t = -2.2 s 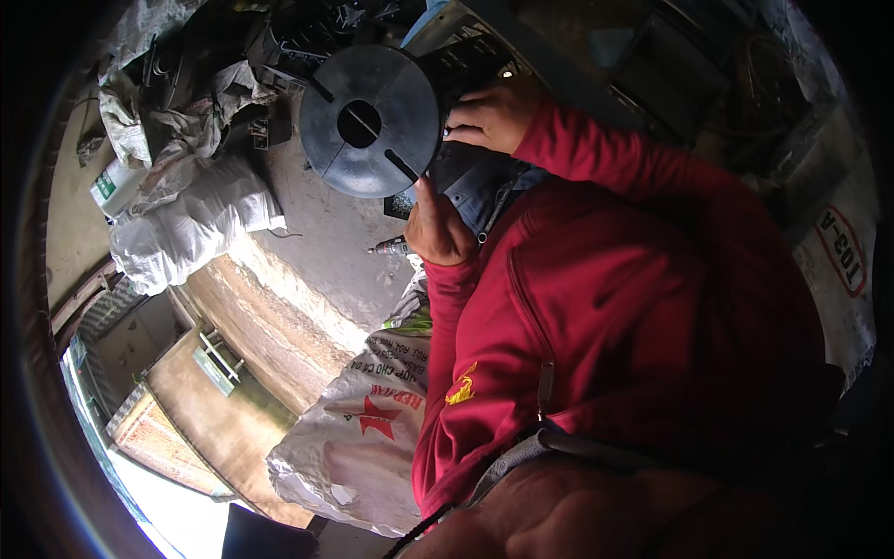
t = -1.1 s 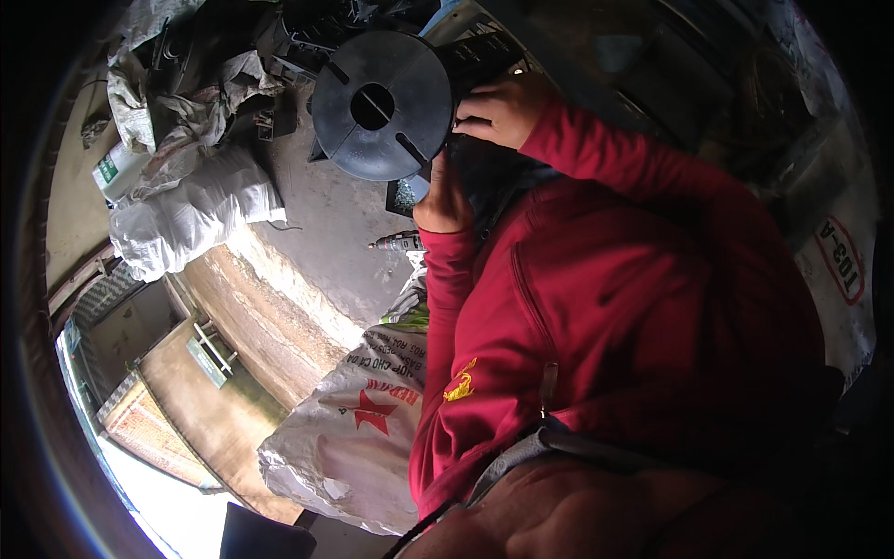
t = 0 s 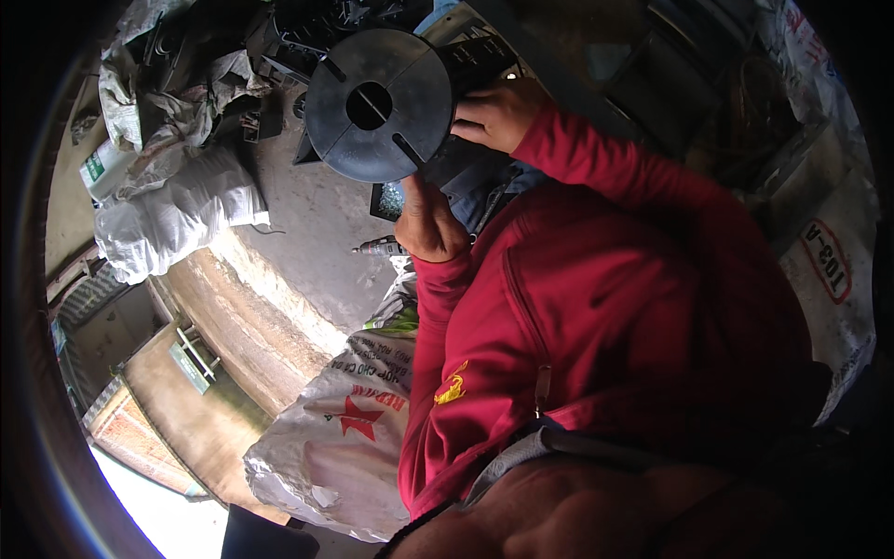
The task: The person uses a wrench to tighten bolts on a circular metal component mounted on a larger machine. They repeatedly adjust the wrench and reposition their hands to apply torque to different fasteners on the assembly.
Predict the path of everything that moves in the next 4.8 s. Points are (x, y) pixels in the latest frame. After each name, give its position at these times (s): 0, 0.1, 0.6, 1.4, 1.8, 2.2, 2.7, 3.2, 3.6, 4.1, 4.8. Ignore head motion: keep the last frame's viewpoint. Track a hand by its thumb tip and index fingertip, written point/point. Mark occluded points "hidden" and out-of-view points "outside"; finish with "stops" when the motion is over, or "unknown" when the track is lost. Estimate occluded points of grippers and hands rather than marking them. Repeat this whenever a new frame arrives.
small silver wrench: (418, 173) (419, 172) (424, 163) (432, 151) (412, 172) (413, 181) (423, 159) (432, 138) (432, 138) (431, 137) (425, 147)
left hand: (436, 182)/(411, 151) (439, 176)/(417, 143) (439, 176)/(420, 143) (430, 180)/(413, 153) (424, 179)/(410, 154) (422, 183)/(413, 166) (426, 187)/(404, 155) (438, 176)/(422, 142) (425, 183)/(398, 158) (433, 129)/(408, 118) (423, 181)/(412, 147)
right hand: (450, 130)/(443, 117) (449, 126)/(442, 116) (446, 134)/(446, 122) (445, 131)/(446, 118) (448, 136)/(446, 119) (522, 96)/outside (510, 103)/(463, 29) stops

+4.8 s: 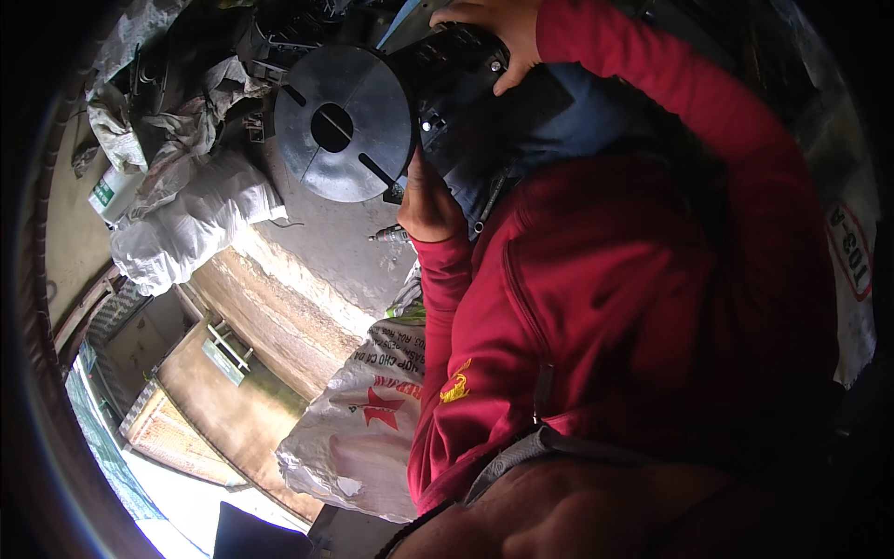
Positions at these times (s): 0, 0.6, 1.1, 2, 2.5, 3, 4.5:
small silver wrench: (418, 143) (420, 149) (413, 163) hidden hidden (410, 153) (424, 132)
left hand: (421, 177)/(403, 146) (430, 186)/(410, 154) (421, 177)/(395, 143) (411, 181)/(401, 154) (431, 138)/(402, 124) (427, 138)/(410, 136) (427, 127)/(412, 122)
right hand: (503, 89)/(437, 19) (503, 88)/(439, 19) (505, 88)/(438, 17) (505, 89)/(435, 16) (504, 90)/(436, 16) (499, 93)/(434, 16) (487, 103)/(477, 84)

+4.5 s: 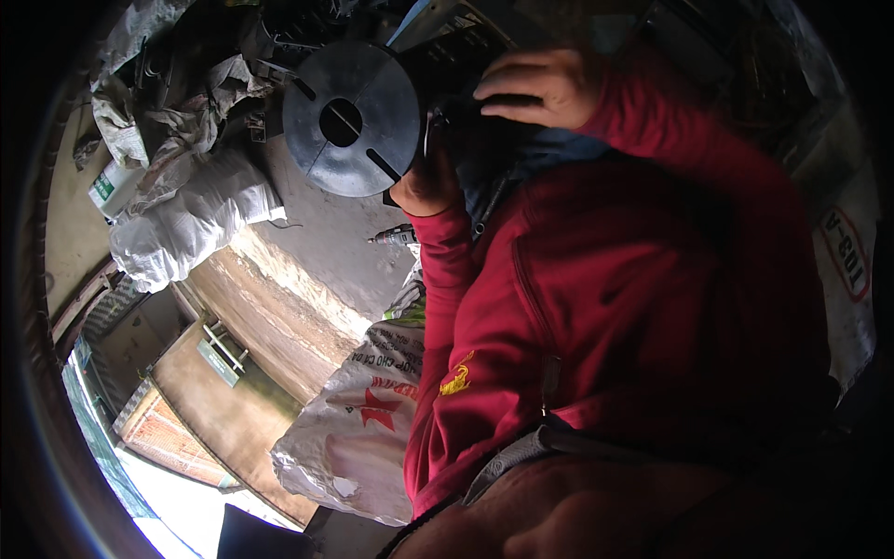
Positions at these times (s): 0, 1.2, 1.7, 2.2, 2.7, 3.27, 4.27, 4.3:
small silver wrench: (427, 136) (430, 154) (410, 162) hidden hidden (435, 133) (433, 145) (433, 145)
left hand: (430, 130)/(416, 125) (435, 177)/(405, 149) (430, 187)/(404, 156) (438, 179)/(412, 150) (453, 169)/(424, 142) (446, 169)/(418, 141) stops
right hand: (491, 107)/(481, 87) (446, 129)/(458, 117) (446, 129)/(449, 111) (444, 124)/(440, 111) (451, 120)/(449, 100) stops

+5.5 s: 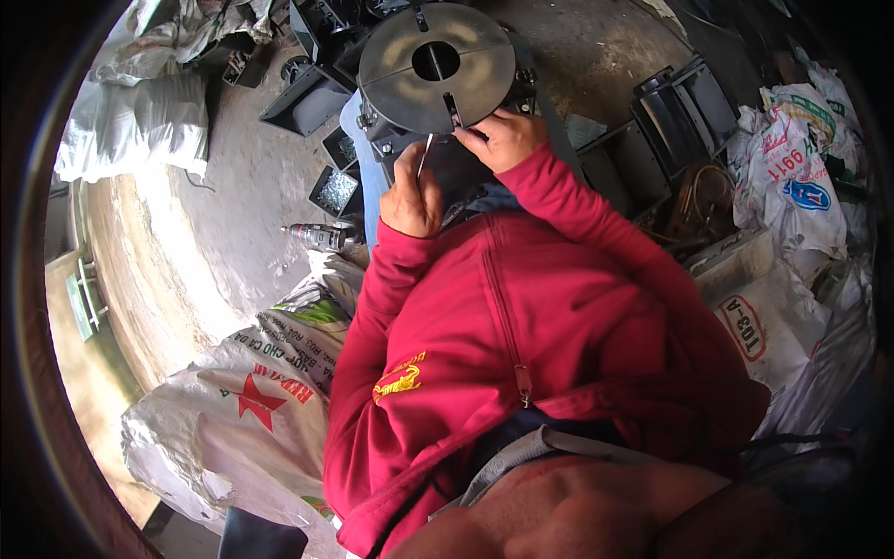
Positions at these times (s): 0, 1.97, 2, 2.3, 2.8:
small silver wrench: (425, 155) (422, 151) (415, 146) (413, 138) (407, 176)
left hand: (425, 173)/(418, 133) (420, 171)/(416, 132) (419, 173)/(413, 134) (415, 171)/(413, 131) (412, 178)/(410, 159)
right hand: (455, 132)/(466, 124) (446, 137)/(453, 126) (445, 137)/(452, 126) (448, 135)/(455, 123) (538, 114)/(566, 67)

